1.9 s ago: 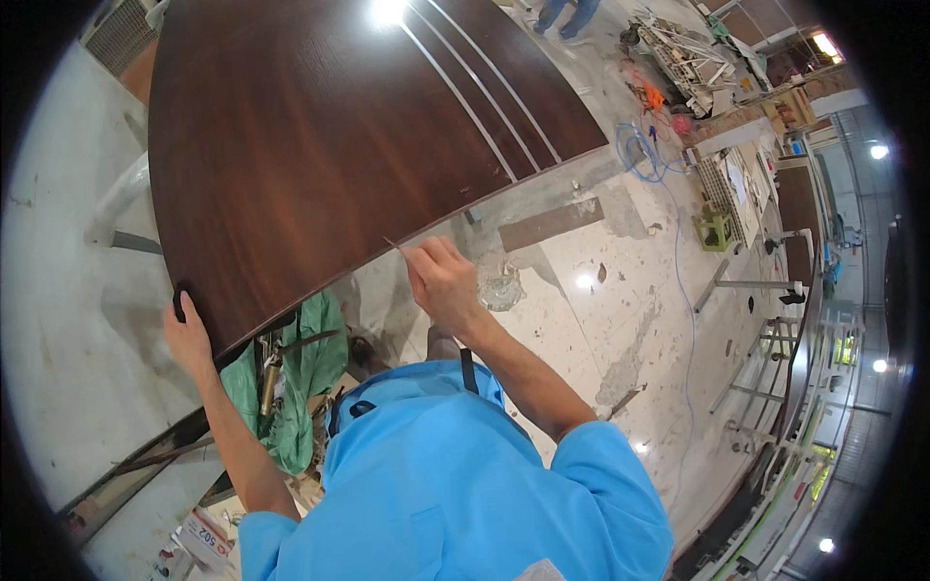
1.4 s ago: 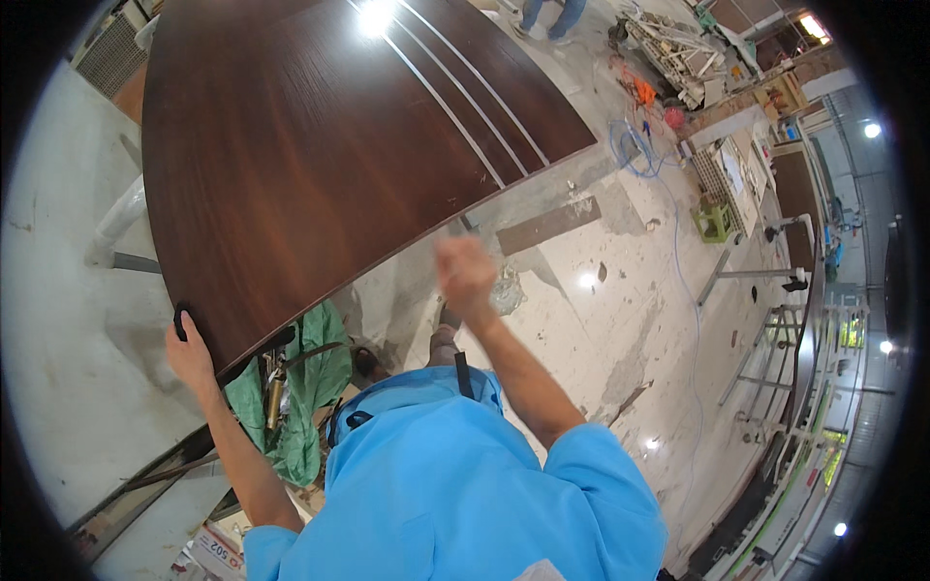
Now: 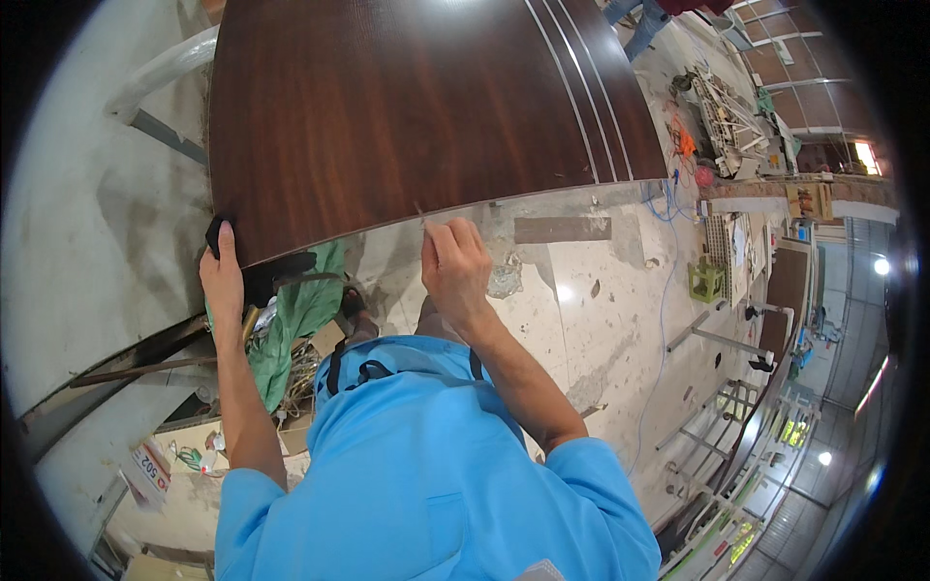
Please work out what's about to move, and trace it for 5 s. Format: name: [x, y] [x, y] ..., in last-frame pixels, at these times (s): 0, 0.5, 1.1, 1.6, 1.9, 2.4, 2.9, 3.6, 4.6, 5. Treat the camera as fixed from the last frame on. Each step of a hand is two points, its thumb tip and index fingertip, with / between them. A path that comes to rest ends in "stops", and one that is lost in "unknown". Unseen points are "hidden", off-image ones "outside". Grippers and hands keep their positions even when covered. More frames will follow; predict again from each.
small metal scraper blade: [421, 216] [398, 226] [498, 201] [492, 224] [594, 185] [246, 239] [261, 258] [285, 245] [308, 240] [336, 238]
black cloth strip: [217, 235] [221, 239] [226, 238] [224, 239] [232, 259] [300, 314] [403, 387] [450, 364] [465, 364] [463, 366]
left hand: [223, 224]/[228, 233] [228, 225]/[233, 233] [233, 223]/[238, 230] [232, 225]/[240, 231] [256, 244]/[252, 246] [307, 300]/[306, 298] [398, 379]/[411, 375] [451, 359]/[462, 356] [462, 359]/[472, 357] [459, 360]/[469, 359]
right hand: [446, 233]/[445, 226] [423, 244]/[418, 239] [497, 214]/[495, 200] [484, 225]/[484, 217] [598, 182]/[598, 170] [258, 220]/[243, 229] [259, 229]/[247, 250] [273, 216]/[264, 245] [301, 211]/[295, 240] [336, 207]/[329, 234]

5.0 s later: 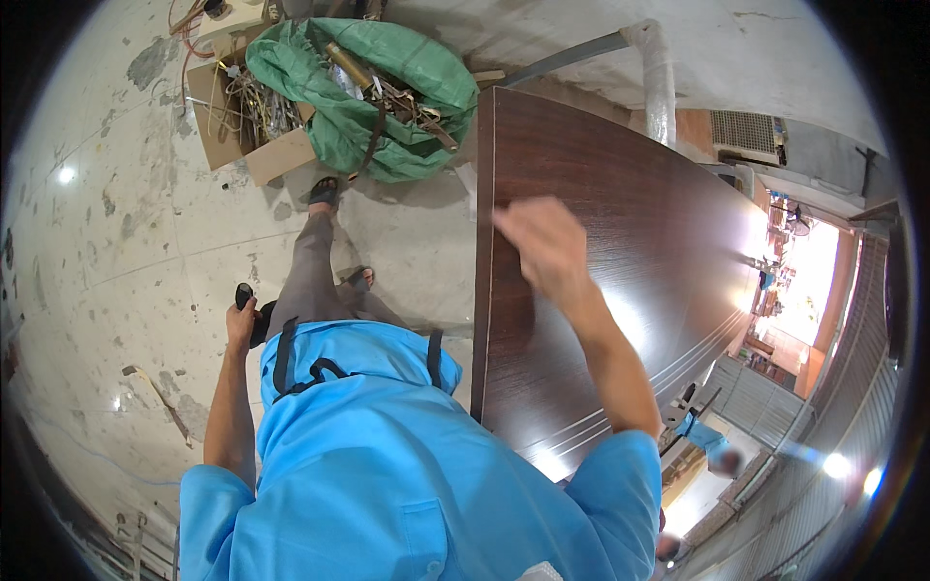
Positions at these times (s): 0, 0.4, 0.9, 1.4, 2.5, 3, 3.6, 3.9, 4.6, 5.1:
small metal scraper blade: [487, 216] [484, 256] [476, 357] [507, 147] hidden hidden [518, 125] [526, 120] [522, 121] [470, 117]
black cloth strip: [247, 301] [249, 287] [252, 289] [463, 241] [317, 228] [435, 180] [479, 200] [474, 220] [479, 229] [409, 188]
left hand: [254, 297]/[254, 309] [256, 286]/[255, 298] [261, 287]/[260, 297] [495, 233]/[481, 258] [320, 215]/[334, 216] [454, 189]/[446, 192] [513, 214]/[493, 212] [507, 234]/[483, 238] [503, 243]/[484, 241] [506, 235]/[486, 236]
right hand: [516, 224]/[499, 214] [510, 274]/[501, 260] [492, 371]/[484, 358] [532, 166]/[521, 149] [526, 217]/[509, 199] [552, 250]/[533, 231] [530, 137]/[532, 128] [543, 124]/[542, 112] [528, 140]/[521, 120] [493, 139]/[489, 116]

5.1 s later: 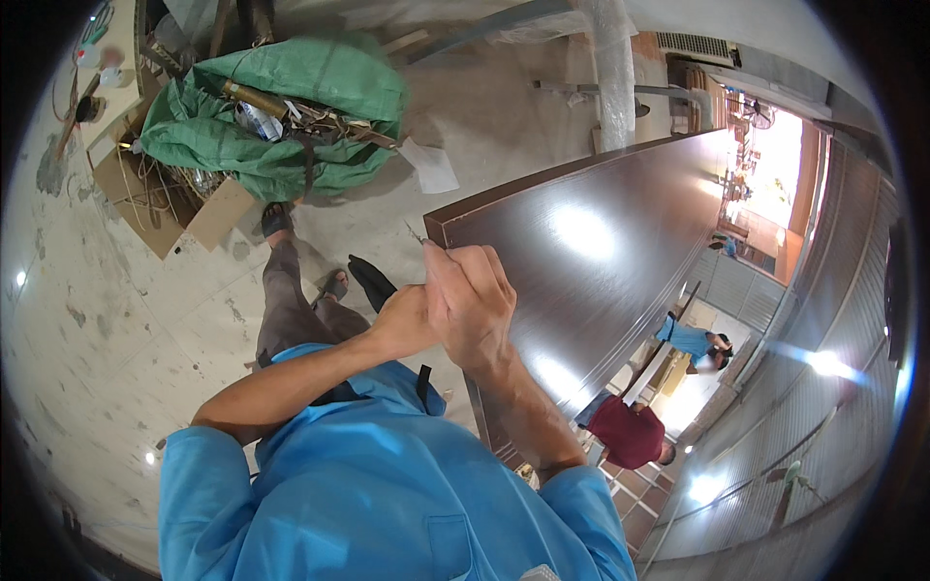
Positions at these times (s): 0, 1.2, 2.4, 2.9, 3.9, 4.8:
small metal scraper blade: [418, 237] [467, 208] [472, 203] [507, 227] [552, 261] [558, 203]
black cloth strip: [373, 283] [435, 302] [436, 301] [409, 207] [477, 187] [445, 171]
left hand: [476, 319]/[456, 303] [471, 321]/[448, 305] [471, 323]/[442, 310] [399, 184]/[405, 217] [493, 217]/[468, 163] [474, 187]/[436, 177]
right hand: [448, 252]/[439, 239] [476, 218]/[480, 207] [481, 212]/[481, 201] [499, 212]/[497, 201] [554, 265]/[556, 257] [561, 214]/[563, 209]

